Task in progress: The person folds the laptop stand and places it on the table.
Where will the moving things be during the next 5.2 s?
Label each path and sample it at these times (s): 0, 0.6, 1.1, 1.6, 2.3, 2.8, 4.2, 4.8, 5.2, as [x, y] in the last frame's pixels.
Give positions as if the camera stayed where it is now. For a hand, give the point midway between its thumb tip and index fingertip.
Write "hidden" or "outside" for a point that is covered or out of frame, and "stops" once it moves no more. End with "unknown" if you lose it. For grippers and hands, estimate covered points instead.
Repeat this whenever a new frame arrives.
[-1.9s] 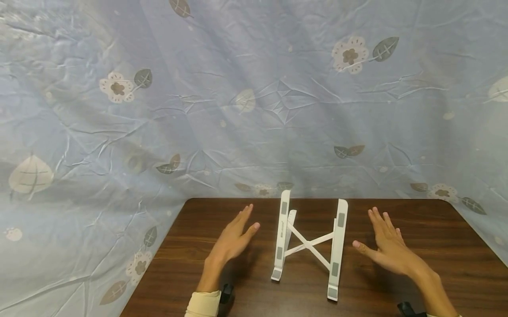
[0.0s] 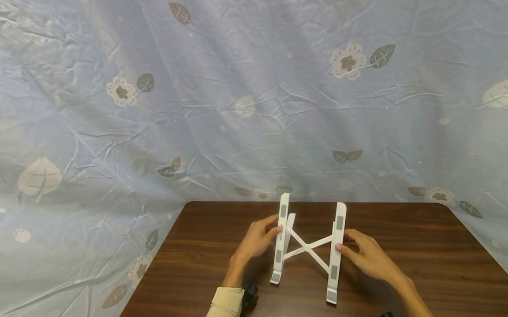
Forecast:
left hand: [273, 218] [274, 222] [274, 223] [275, 223] [276, 223] [278, 223] [289, 225] [294, 227] [295, 227]
right hand: [324, 238] [325, 242] [324, 242] [323, 241] [321, 240] [319, 239] [305, 236] [301, 236] [300, 234]

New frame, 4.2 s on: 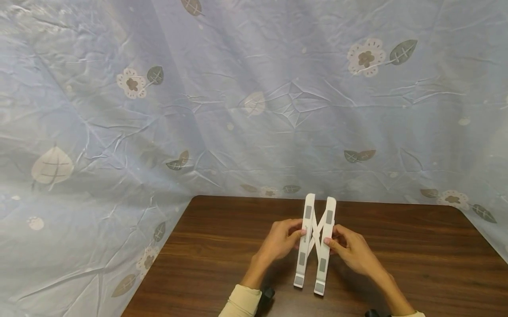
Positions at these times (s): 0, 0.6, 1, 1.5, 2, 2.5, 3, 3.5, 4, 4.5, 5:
left hand: [297, 224] [303, 226] [303, 226] [303, 226] [303, 228] [302, 227] [299, 220] [296, 212] [300, 204] [313, 200] [308, 201]
right hand: [314, 236] [309, 235] [309, 234] [309, 234] [309, 234] [311, 233] [315, 240] [311, 255] [294, 274] [288, 280] [291, 278]

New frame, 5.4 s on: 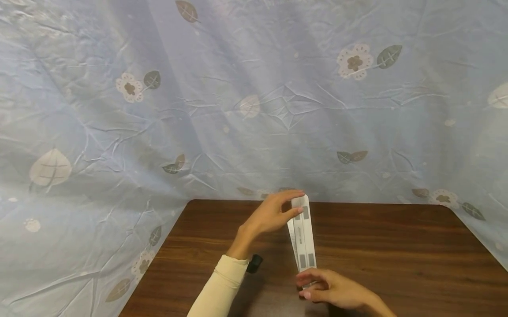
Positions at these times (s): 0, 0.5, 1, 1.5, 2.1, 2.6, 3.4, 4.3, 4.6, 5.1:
left hand: [294, 200] [286, 199] [279, 199] [275, 202] [275, 205] [274, 207] [264, 207] [265, 226] [265, 229] [262, 232]
right hand: [292, 280] [300, 278] [309, 272] [316, 266] [322, 257] [323, 252] [323, 260] [319, 265] [319, 265] [320, 262]

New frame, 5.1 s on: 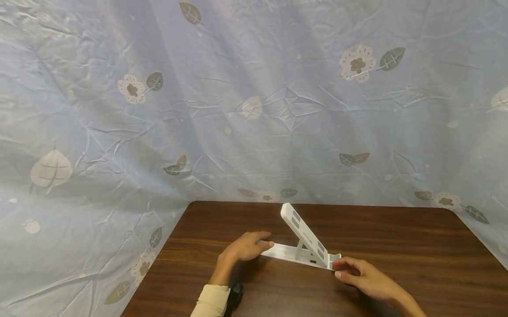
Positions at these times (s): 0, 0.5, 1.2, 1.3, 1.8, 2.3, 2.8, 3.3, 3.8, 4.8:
white folding laptop stand: [303, 243] [302, 242] [302, 242] [301, 242] [301, 244] [300, 246] [303, 249] [307, 253] [310, 255] [313, 256]
left hand: [264, 235] [261, 241] [262, 252] [262, 253] [263, 260] [267, 269] [276, 276] [286, 284] [293, 287] [292, 273]
right hand: [323, 265] [321, 258] [322, 249] [322, 248] [319, 240] [314, 234] [311, 228] [310, 227] [308, 225] [313, 228]

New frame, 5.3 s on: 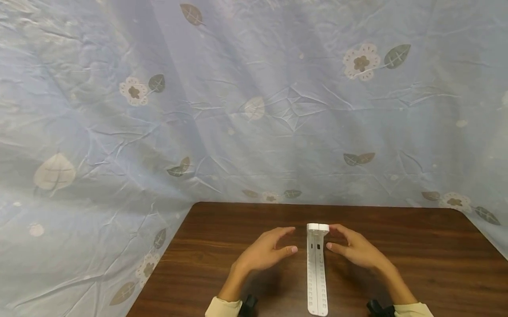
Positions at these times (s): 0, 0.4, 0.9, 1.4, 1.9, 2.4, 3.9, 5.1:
left hand: [287, 235] [294, 225] [300, 223] [303, 228] [304, 231] [303, 231] [302, 226] [300, 220]

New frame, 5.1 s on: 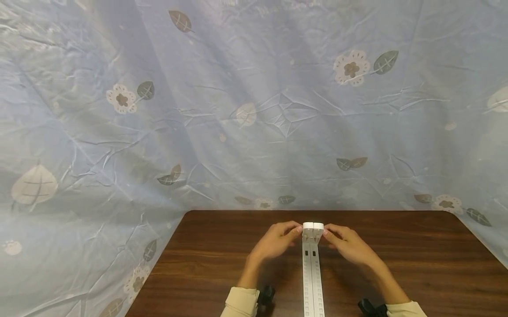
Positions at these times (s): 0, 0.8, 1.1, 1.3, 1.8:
white folding laptop stand: [312, 263] [313, 268] [312, 270] [313, 273] [312, 276]
left hand: [294, 227] [295, 237] [297, 245] [298, 250] [301, 258]
right hand: [309, 229] [309, 239] [308, 247] [306, 253] [305, 261]

